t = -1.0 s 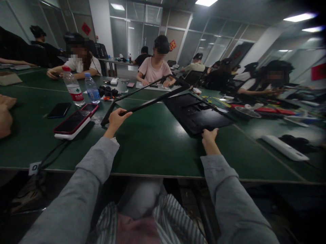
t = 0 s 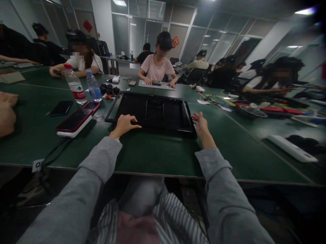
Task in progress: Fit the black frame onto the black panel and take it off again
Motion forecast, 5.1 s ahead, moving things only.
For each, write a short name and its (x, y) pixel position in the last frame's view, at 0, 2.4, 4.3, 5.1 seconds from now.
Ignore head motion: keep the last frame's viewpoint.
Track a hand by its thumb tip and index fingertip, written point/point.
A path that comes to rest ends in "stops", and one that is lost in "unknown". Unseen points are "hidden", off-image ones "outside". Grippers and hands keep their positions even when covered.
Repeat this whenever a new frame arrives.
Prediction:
black rectangular frame: (151, 110) (163, 115) (181, 97) (148, 113)
black flat panel: (154, 114) (163, 116) (244, 125) (244, 125)
left hand: (141, 126)/(135, 123) (115, 112)/(115, 110) (113, 107)/(109, 105) (113, 117)/(113, 118)
right hand: (196, 111)/(191, 113) (197, 121)/(199, 115) (207, 117)/(223, 107) (182, 121)/(182, 117)

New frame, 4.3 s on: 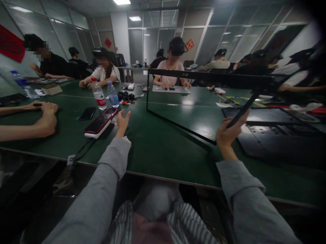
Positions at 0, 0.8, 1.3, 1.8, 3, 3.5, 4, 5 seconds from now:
black rectangular frame: (196, 102) (161, 117) (160, 120) (160, 120) (162, 93) (158, 93) (160, 101) (163, 114)
black flat panel: (278, 134) (278, 134) (278, 134) (278, 134) (278, 134) (208, 124) (167, 118) (163, 115)
left hand: (129, 112)/(125, 111) (128, 121)/(128, 122) (129, 121)/(128, 120) (139, 132)/(135, 130) (137, 116)/(132, 118) (135, 116)/(130, 118) unknown
right hand: (227, 122)/(247, 111) (198, 126)/(198, 122) (196, 129)/(197, 125) (195, 128)/(194, 122) unknown

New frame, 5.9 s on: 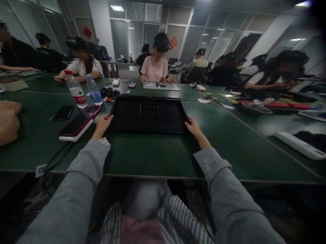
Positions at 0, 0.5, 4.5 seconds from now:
black flat panel: (149, 115) (148, 114) (241, 122)

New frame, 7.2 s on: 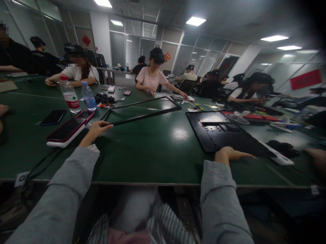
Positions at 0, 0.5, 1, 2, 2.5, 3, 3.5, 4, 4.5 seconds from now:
black rectangular frame: (142, 110) (137, 101) (135, 96) (150, 118) (149, 121) stops
black flat panel: (223, 131) (220, 131) (177, 122) (149, 122) stops
left hand: (115, 124)/(109, 125) (111, 121)/(106, 122) (110, 120)/(105, 121) (123, 132)/(120, 129) (120, 125)/(117, 121) (112, 124)/(111, 124) (113, 124)/(112, 124) (114, 124)/(113, 123) (112, 122)/(109, 125)
right hand: (211, 131)/(220, 121) (224, 149)/(246, 155) (194, 128)/(200, 120) (183, 129)/(184, 123) (181, 131)/(181, 125) unknown

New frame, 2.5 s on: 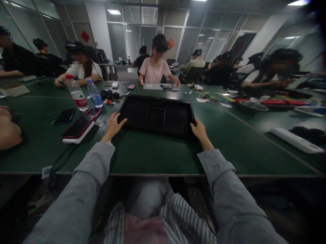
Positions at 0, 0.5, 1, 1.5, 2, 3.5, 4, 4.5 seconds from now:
black rectangular frame: (156, 115) (156, 115) (156, 115) (156, 114) (155, 115) (237, 120) (232, 107) (228, 93)
black flat panel: (156, 115) (156, 116) (156, 116) (156, 115) (155, 116) (237, 121) stops
left hand: (127, 120)/(124, 116) (119, 120)/(118, 119) (120, 120)/(119, 120) (121, 120)/(120, 119) (119, 118)/(117, 121) (108, 122)/(112, 123) stops

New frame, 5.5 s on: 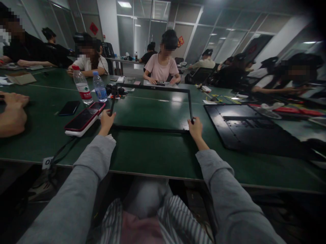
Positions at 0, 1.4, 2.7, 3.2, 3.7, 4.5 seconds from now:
black rectangular frame: (151, 107) (151, 117) (162, 93) (147, 75) (151, 90) (156, 110)
black flat panel: (247, 127) (247, 127) (247, 127) (216, 119) (193, 113) (155, 115)
left hand: (114, 113)/(111, 111) (136, 128)/(131, 127) (129, 113)/(123, 116) (123, 105)/(118, 112) unknown

